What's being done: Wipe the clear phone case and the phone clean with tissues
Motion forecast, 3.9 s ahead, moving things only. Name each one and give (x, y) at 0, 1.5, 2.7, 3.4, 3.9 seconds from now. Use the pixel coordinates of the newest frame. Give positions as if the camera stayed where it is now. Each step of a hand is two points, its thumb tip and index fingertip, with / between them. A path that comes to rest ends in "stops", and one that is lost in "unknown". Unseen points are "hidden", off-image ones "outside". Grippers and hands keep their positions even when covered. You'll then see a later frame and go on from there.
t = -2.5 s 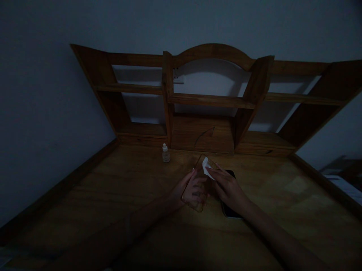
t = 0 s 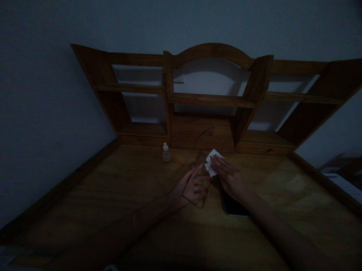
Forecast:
white tissue: (214, 163) (214, 163) (227, 162) (207, 169) (211, 166)
left hand: (194, 168)/(204, 166) (192, 166)/(200, 162) (198, 173)/(201, 168) (197, 172)/(200, 164) (201, 174)/(205, 172)
right hand: (222, 175)/(209, 166) (217, 181)/(208, 167) (234, 162)/(228, 161) (212, 183)/(204, 165) (214, 179)/(208, 161)

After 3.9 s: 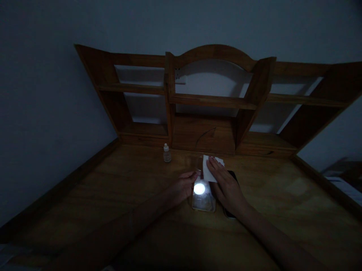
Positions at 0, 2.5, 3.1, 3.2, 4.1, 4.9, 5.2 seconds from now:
clear phone case: (204, 186) hidden (203, 200) (203, 203) hidden (200, 180) (200, 180)
white tissue: (212, 168) (205, 178) (211, 170) (210, 171) (202, 179) (202, 182) (202, 183)
right hand: (215, 181)/(209, 163) (208, 190)/(197, 174) (215, 178)/(209, 163) (215, 179)/(208, 164) (206, 192)/(196, 175) (205, 196)/(193, 184) (206, 197)/(193, 187)

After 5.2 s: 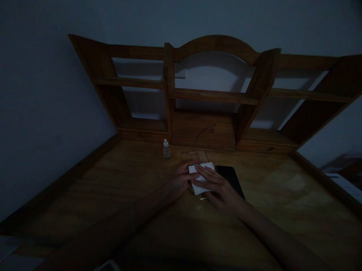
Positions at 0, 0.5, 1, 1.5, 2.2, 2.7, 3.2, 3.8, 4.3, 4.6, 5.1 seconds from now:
white tissue: (201, 178) (203, 177) (204, 175) (201, 175) (199, 185) (204, 191) (208, 184) (210, 171) (215, 162) (214, 160) (211, 164)
left hand: (200, 174)/(199, 162) (198, 175)/(200, 163) (192, 164)/(203, 164) (191, 163)/(202, 161) (191, 166)/(198, 162) (199, 172)/(202, 164) (198, 172)/(203, 164) (199, 174)/(203, 169) (201, 176)/(207, 172) (200, 177)/(207, 171) (199, 173)/(203, 170)
right hand: (206, 191)/(193, 182) (207, 190)/(195, 181) (207, 188)/(197, 169) (206, 188)/(195, 172) (205, 200)/(191, 192) (208, 202)/(198, 206) (214, 195)/(202, 194) (218, 186)/(205, 173) (222, 175)/(213, 159) (221, 173)/(214, 156) (217, 177)/(210, 159)

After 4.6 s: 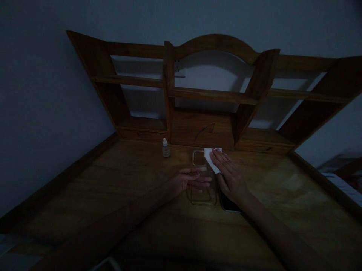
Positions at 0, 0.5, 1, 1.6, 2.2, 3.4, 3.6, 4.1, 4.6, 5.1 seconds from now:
clear phone case: (203, 177) (201, 174) (201, 176) (201, 175) (204, 183) (202, 175) (198, 168) (202, 176) (203, 181) (203, 177)
white tissue: (213, 159) (210, 163) (204, 168) (204, 169) (212, 159) (207, 167) (205, 169) (208, 167) (212, 160) (211, 161)
left hand: (199, 175)/(206, 170) (198, 171)/(202, 169) (194, 167)/(198, 169) (194, 165)/(198, 167) (199, 172)/(208, 173) (194, 166)/(200, 166) (191, 163)/(198, 161) (194, 166)/(201, 164) (199, 170)/(206, 171) (198, 169)/(204, 168)
right hand: (219, 172)/(213, 155) (215, 176)/(209, 158) (211, 182)/(199, 166) (209, 183)/(198, 167) (219, 172)/(212, 155) (213, 179)/(203, 164) (213, 183)/(201, 166) (214, 181)/(204, 165) (217, 173)/(210, 156) (217, 174)/(210, 156)

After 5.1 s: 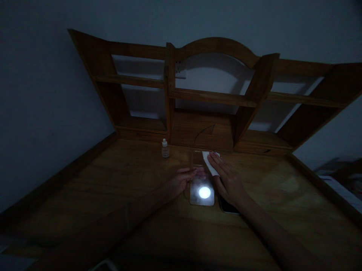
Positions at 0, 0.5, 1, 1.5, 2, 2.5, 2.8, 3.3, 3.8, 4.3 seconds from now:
clear phone case: (203, 178) (204, 180) (204, 178) (203, 180) (196, 170) (196, 170) (198, 172) (200, 175) stops
white tissue: (210, 163) (211, 163) (211, 163) (208, 166) (195, 180) (206, 184) (211, 173) (209, 163) stops
left hand: (198, 170)/(204, 169) (198, 175)/(203, 171) (199, 176)/(203, 170) (197, 172)/(200, 170) (189, 161)/(193, 162) (189, 161)/(195, 163) (193, 164)/(198, 165) (196, 167)/(200, 167) (195, 167)/(200, 167) (196, 167)/(202, 164)
right hand: (217, 175)/(210, 157) (217, 175)/(212, 157) (217, 175)/(210, 157) (213, 178)/(204, 162) (203, 195)/(189, 180) (212, 193)/(204, 197) (219, 185)/(206, 179) (215, 176)/(206, 160) (216, 176)/(209, 160) (216, 174)/(210, 159)

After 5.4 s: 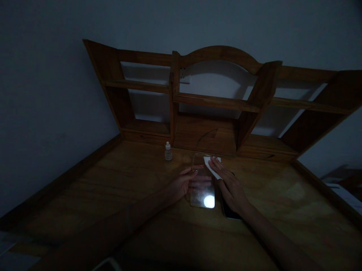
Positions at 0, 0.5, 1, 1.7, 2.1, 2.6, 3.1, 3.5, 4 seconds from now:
white tissue: (213, 166) (214, 171) (212, 175) (211, 174) (209, 178) (210, 176) (209, 175) (208, 178) (209, 178)
right hand: (219, 179)/(210, 164) (215, 184)/(207, 166) (208, 187)/(201, 171) (211, 183)/(203, 171) (209, 187)/(203, 173) (209, 187)/(204, 172) (211, 185)/(203, 171) stops

